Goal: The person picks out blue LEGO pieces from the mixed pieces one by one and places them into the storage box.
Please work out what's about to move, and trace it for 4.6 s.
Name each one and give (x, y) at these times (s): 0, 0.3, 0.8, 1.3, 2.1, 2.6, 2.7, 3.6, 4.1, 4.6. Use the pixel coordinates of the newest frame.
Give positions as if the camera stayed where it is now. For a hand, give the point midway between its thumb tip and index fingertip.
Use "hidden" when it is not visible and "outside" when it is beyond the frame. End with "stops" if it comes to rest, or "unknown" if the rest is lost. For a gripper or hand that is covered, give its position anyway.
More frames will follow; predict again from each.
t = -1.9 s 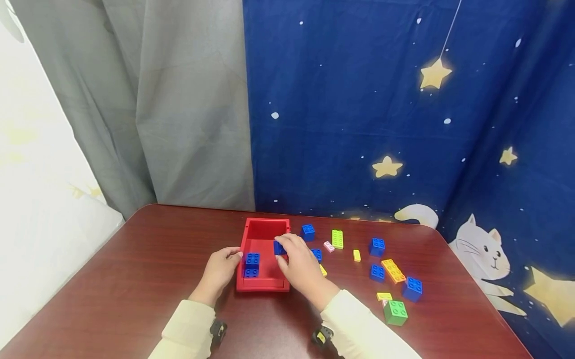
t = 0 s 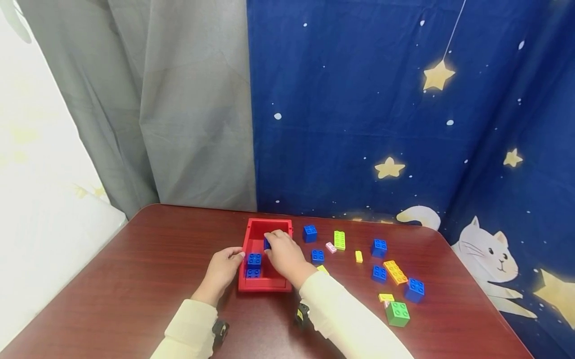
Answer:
blue LEGO brick: (268, 243) (266, 244) (265, 244) (264, 241) (258, 244) (257, 244) (257, 245) (256, 250) stops
right hand: (259, 245) (258, 246) (257, 248) (255, 243) (248, 248) (248, 251) (248, 252) (249, 255) (249, 253) (246, 243)

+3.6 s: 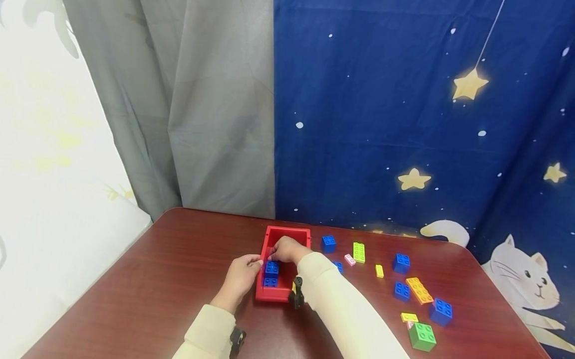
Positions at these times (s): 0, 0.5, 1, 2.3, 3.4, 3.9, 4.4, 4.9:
right hand: (266, 262) (266, 261) (264, 250) (311, 229) (318, 241) (319, 241) (320, 240) (316, 233)

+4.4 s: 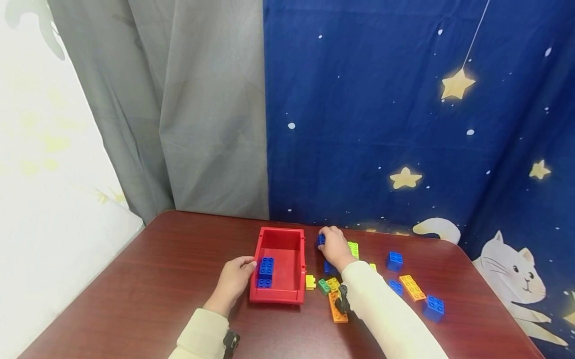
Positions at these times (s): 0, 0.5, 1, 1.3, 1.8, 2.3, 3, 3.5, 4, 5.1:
blue LEGO brick: (322, 239) (318, 233) (302, 230) (291, 235) (278, 241) (273, 245) (269, 247) stops
right hand: (314, 240) (310, 233) (294, 231) (282, 236) (269, 244) (263, 248) (262, 248) (260, 249) (259, 249) (264, 241)

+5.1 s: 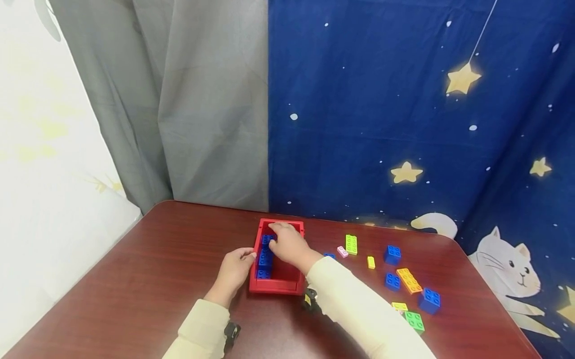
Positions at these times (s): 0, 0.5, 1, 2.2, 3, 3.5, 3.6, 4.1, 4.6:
low blue LEGO brick: (331, 256) hidden hidden (328, 259) (327, 257) (328, 251) (327, 247) (311, 230) (290, 229)
right hand: (264, 234) (287, 233) (308, 240) (320, 258) (319, 260) (319, 254) (318, 250) (302, 230) (280, 231)

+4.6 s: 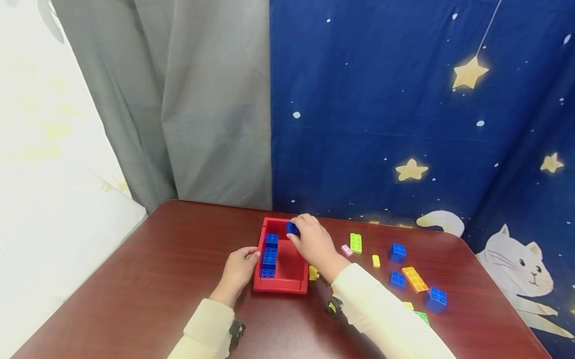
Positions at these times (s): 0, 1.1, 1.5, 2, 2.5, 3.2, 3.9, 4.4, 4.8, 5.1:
low blue LEGO brick: (293, 228) (283, 239) hidden hidden hidden hidden hidden hidden hidden hidden
right hand: (284, 231) (277, 240) (275, 245) stops

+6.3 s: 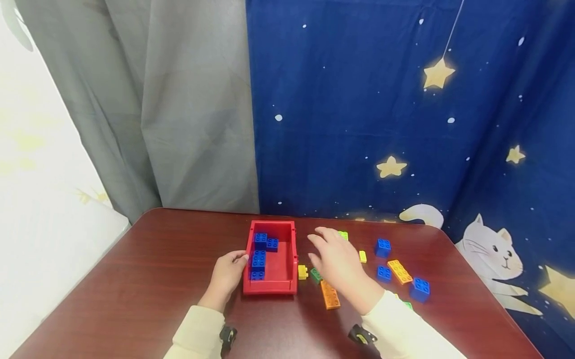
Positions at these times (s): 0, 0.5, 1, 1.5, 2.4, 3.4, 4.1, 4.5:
blue LEGO brick: (420, 289) (420, 289) (418, 286) (417, 283) (415, 285) (415, 277) (348, 251) (322, 248)
right hand: (304, 247) (356, 247) (394, 267) (410, 280) (411, 286) (409, 279) (342, 251) (315, 249)

